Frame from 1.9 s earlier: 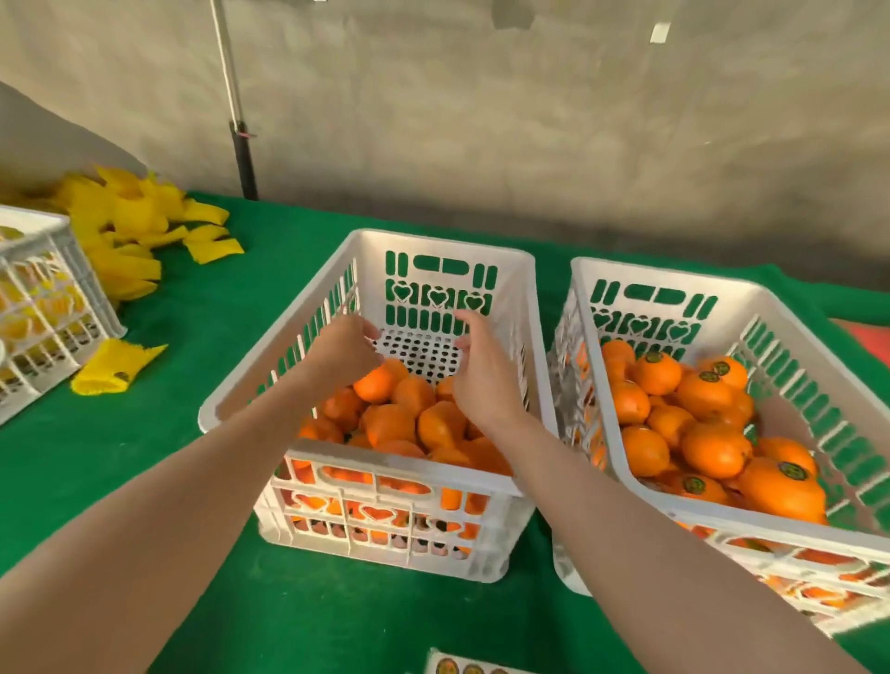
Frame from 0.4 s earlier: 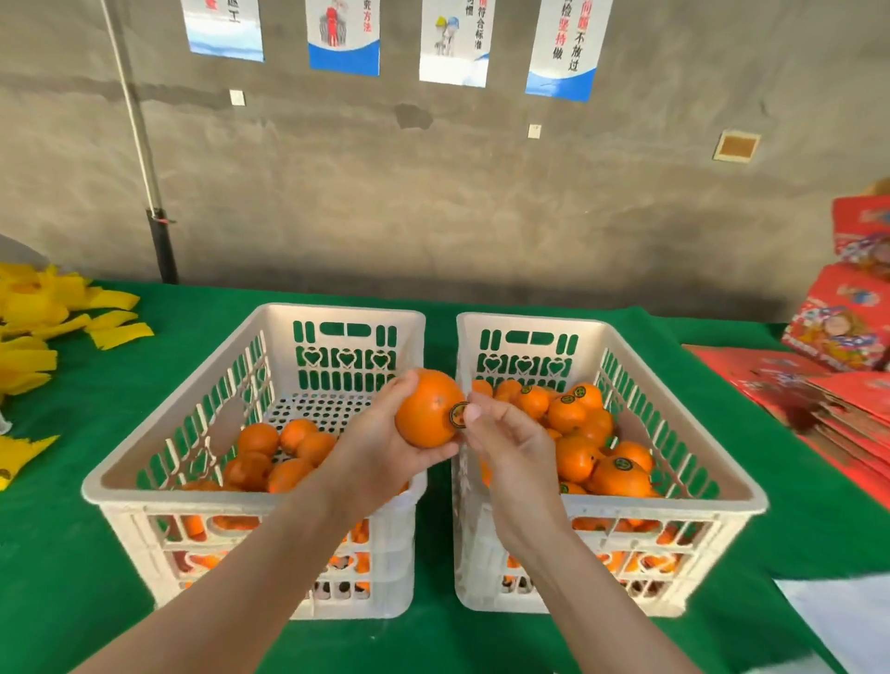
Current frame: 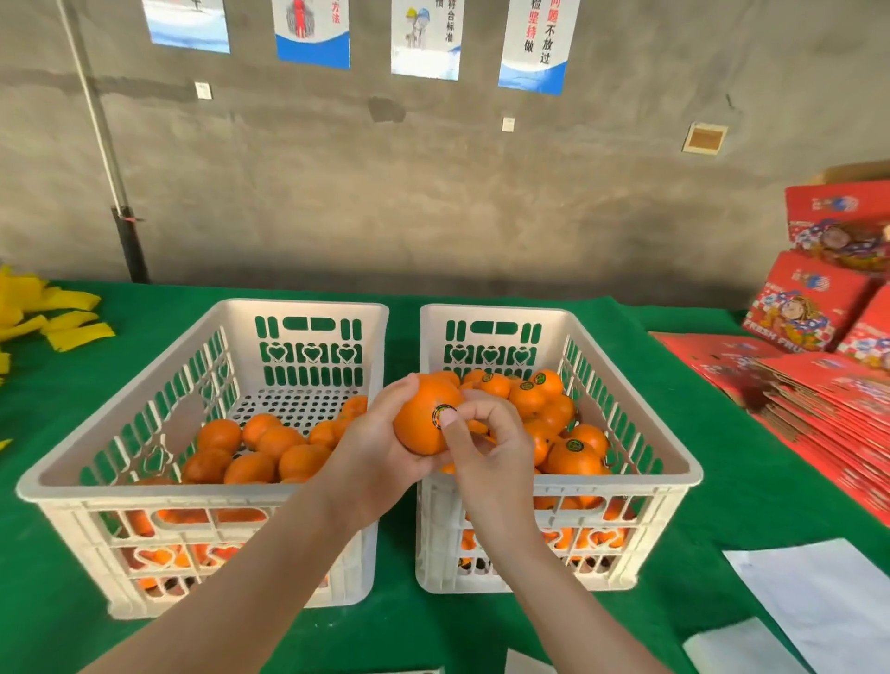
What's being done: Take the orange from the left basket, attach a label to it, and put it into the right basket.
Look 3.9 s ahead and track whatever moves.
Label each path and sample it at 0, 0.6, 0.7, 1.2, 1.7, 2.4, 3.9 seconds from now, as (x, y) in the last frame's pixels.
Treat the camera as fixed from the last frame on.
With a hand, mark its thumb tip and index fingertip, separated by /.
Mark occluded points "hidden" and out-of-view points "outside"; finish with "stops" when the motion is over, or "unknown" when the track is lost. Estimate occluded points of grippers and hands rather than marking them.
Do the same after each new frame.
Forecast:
orange: (426, 414) (464, 456) (484, 440) (529, 342) (495, 373) stops
round gold label: (442, 416) (494, 451) (519, 440) (546, 332) hidden hidden hidden
left hand: (431, 390)/(442, 381) (444, 406)/(480, 415) (456, 392)/(492, 394) (501, 439)/(495, 445) (497, 434)/(487, 438) (493, 427)/(477, 456) (492, 630)/(507, 642)
right hand: (442, 413)/(444, 417) (442, 492)/(487, 415) (461, 472)/(508, 400) (515, 346)/(545, 331) (501, 364)/(519, 361) (522, 643)/(564, 660) (531, 650)/(534, 653)

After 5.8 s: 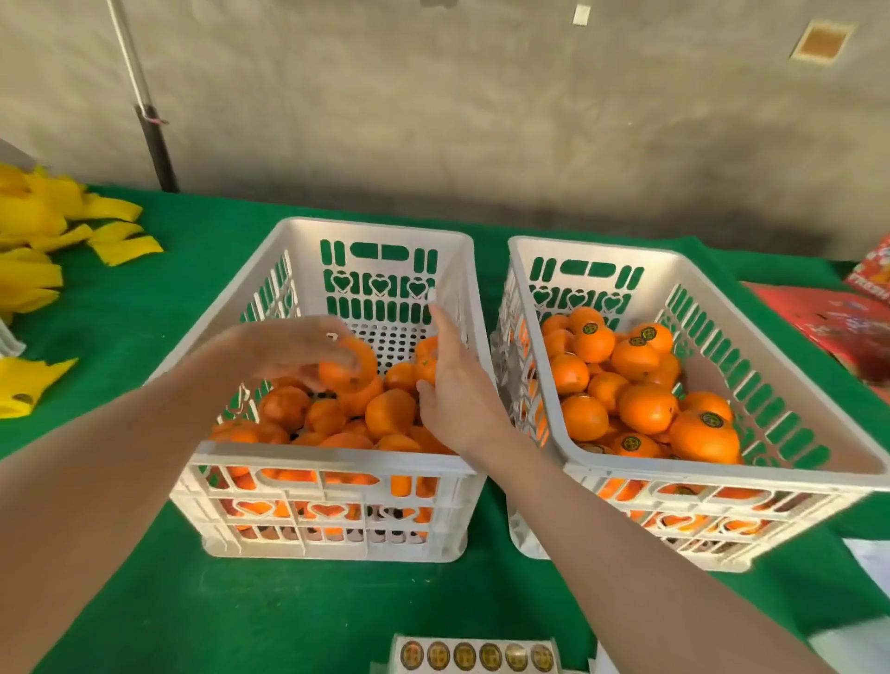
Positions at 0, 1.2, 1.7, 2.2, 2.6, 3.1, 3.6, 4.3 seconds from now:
orange: (348, 364) (580, 447) (603, 457) (614, 465) (677, 407) (682, 379) stops
white sheet of round labels: (605, 660) (605, 660) (605, 660) (605, 660) (605, 660) (605, 660) outside outside
round gold label: (432, 296) (662, 483) (679, 496) (699, 498) (740, 420) hidden hidden hidden
left hand: (363, 375)/(374, 349) (615, 475)/(616, 423) (665, 470)/(628, 434) (672, 470)/(638, 436) (653, 365)/(652, 377) (613, 396)/(593, 374) (665, 458)/(654, 432) outside/(594, 580)
right hand: (421, 377)/(431, 291) (656, 470)/(681, 492) (680, 480)/(696, 495) (688, 479)/(714, 429) (677, 452)/(733, 379) (705, 389)/(703, 373) (658, 642)/(657, 597) outside/(671, 608)

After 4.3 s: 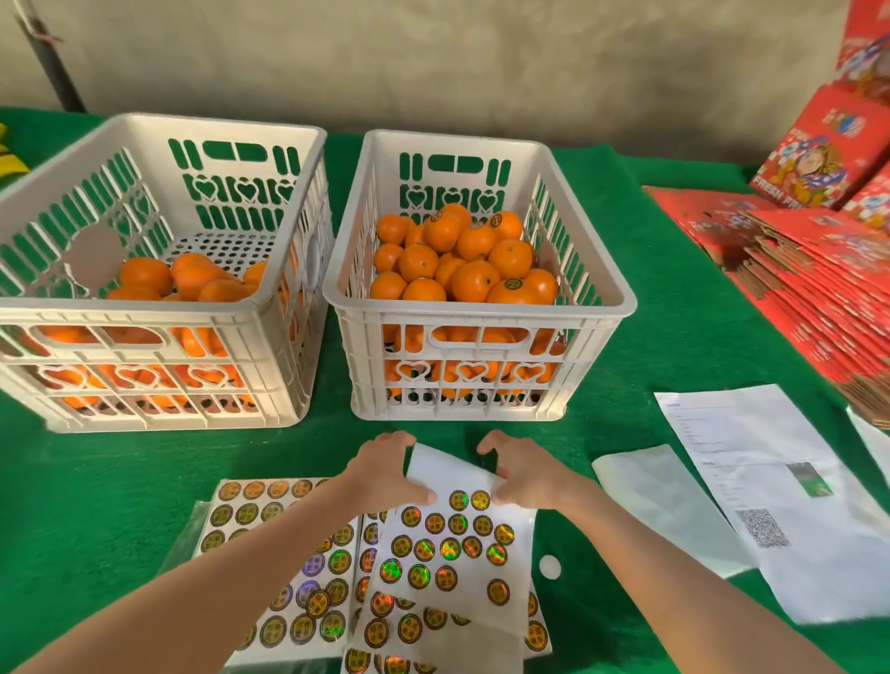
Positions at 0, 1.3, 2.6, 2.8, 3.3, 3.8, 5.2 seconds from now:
orange: (200, 279) (200, 279) (200, 279) (203, 281) (143, 186) (216, 221) (472, 190)
white sheet of round labels: (456, 542) (420, 530) hidden hidden hidden hidden (428, 460)
round gold label: hidden (448, 459) (203, 175) (209, 174) (181, 108) (211, 204) (491, 182)
left hand: (437, 492)/(412, 431) (425, 448)/(437, 439) (168, 264)/(190, 228) (201, 301)/(218, 271) (159, 228)/(145, 153) (180, 172)/(242, 199) (424, 277)/(417, 278)
right hand: (493, 496)/(475, 446) (449, 461)/(451, 463) (222, 253)/(196, 170) (217, 249)/(199, 170) (150, 217)/(167, 109) (216, 200)/(205, 197) (452, 212)/(482, 156)

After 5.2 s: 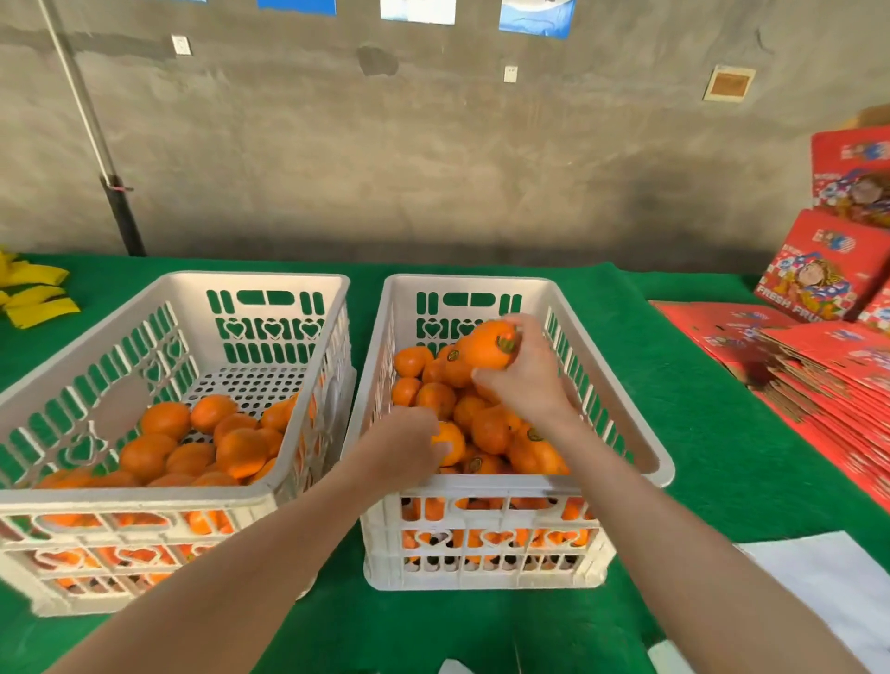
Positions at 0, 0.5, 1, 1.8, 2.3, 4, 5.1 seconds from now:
orange: hidden hidden hidden hidden hidden (182, 409) (362, 463)
white sheet of round labels: (453, 667) (453, 667) (453, 667) outside outside outside outside
round gold label: hidden hidden hidden outside outside (273, 340) (413, 446)
left hand: (443, 434)/(437, 432) (442, 423)/(432, 424) (426, 408)/(416, 427) (458, 664)/(453, 656) outside/(468, 665) (178, 442)/(220, 377) (356, 449)/(385, 420)
right hand: (470, 371)/(498, 317) (482, 356)/(509, 330) (445, 522)/(440, 538) (471, 611)/(489, 619) outside (246, 400)/(269, 335) (393, 488)/(414, 449)

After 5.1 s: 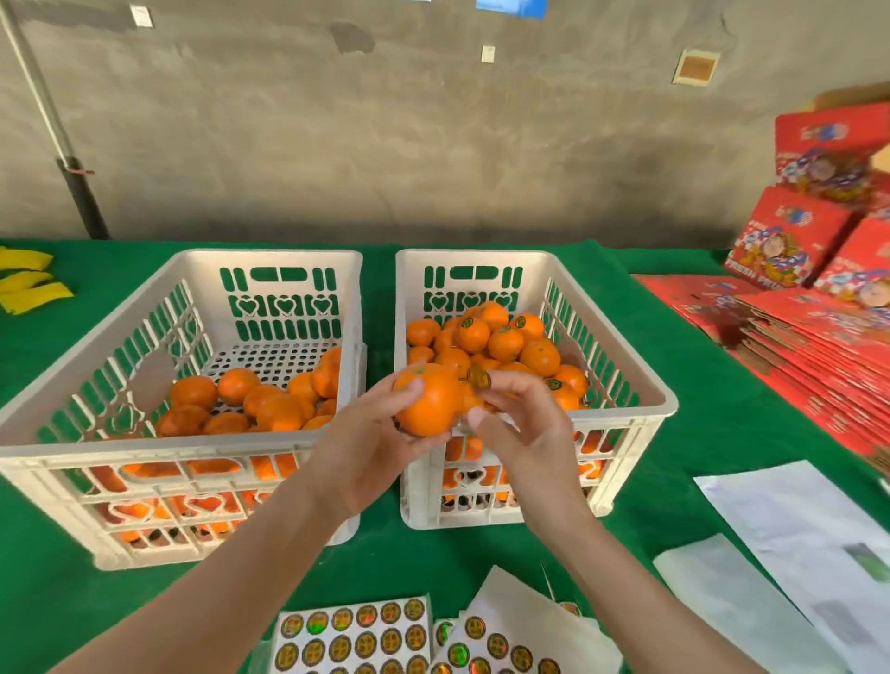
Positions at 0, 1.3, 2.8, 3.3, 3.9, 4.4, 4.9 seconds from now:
orange: (428, 399) (513, 329) hidden hidden hidden hidden hidden
white sheet of round labels: (517, 635) (517, 635) outside (516, 649) (518, 661) (502, 611) (502, 611)
round gold label: (478, 378) (540, 332) hidden hidden hidden hidden hidden
round gold label: hidden hidden (480, 617) (525, 569) (532, 553) (392, 397) (259, 329)
left hand: (429, 383)/(441, 365) (444, 353)/(454, 349) (439, 434)/(442, 409) (505, 574)/(515, 557) (511, 579)/(518, 568) (344, 407)/(359, 400) (189, 373)/(199, 357)
right hand: (463, 414)/(480, 380) (487, 348)/(531, 299) (494, 589)/(484, 583) (541, 551)/(538, 548) (536, 547)/(536, 548) (400, 402)/(392, 398) (276, 378)/(256, 319)

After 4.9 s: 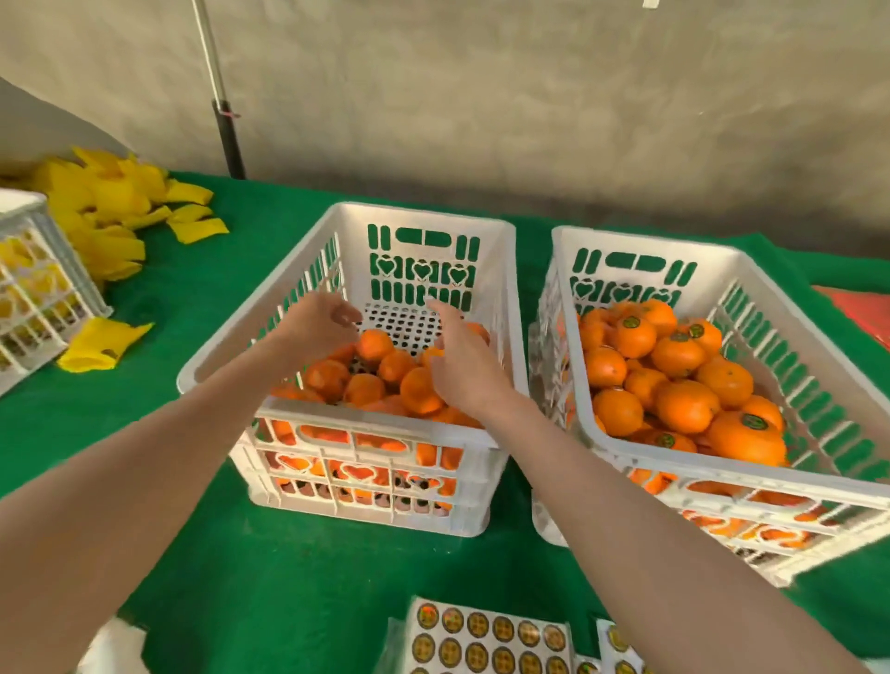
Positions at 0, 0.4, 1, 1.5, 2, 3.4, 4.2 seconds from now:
orange: (364, 392) (370, 406) (409, 303) (536, 382) (654, 434) (663, 434) (655, 447)
round gold label: (430, 302) (434, 300) (472, 247) (588, 282) (709, 452) (704, 446) (668, 464)
left hand: (352, 335)/(361, 319) (387, 407)/(372, 403) (409, 319)/(433, 279) (556, 368)/(550, 331) (680, 442)/(654, 380) (646, 396)/(675, 384) (651, 426)/(652, 392)
right hand: (440, 358)/(428, 291) (436, 358)/(430, 293) (394, 354)/(470, 244) (509, 417)/(593, 288) (733, 456)/(688, 439) (694, 433)/(707, 439) (666, 457)/(720, 395)

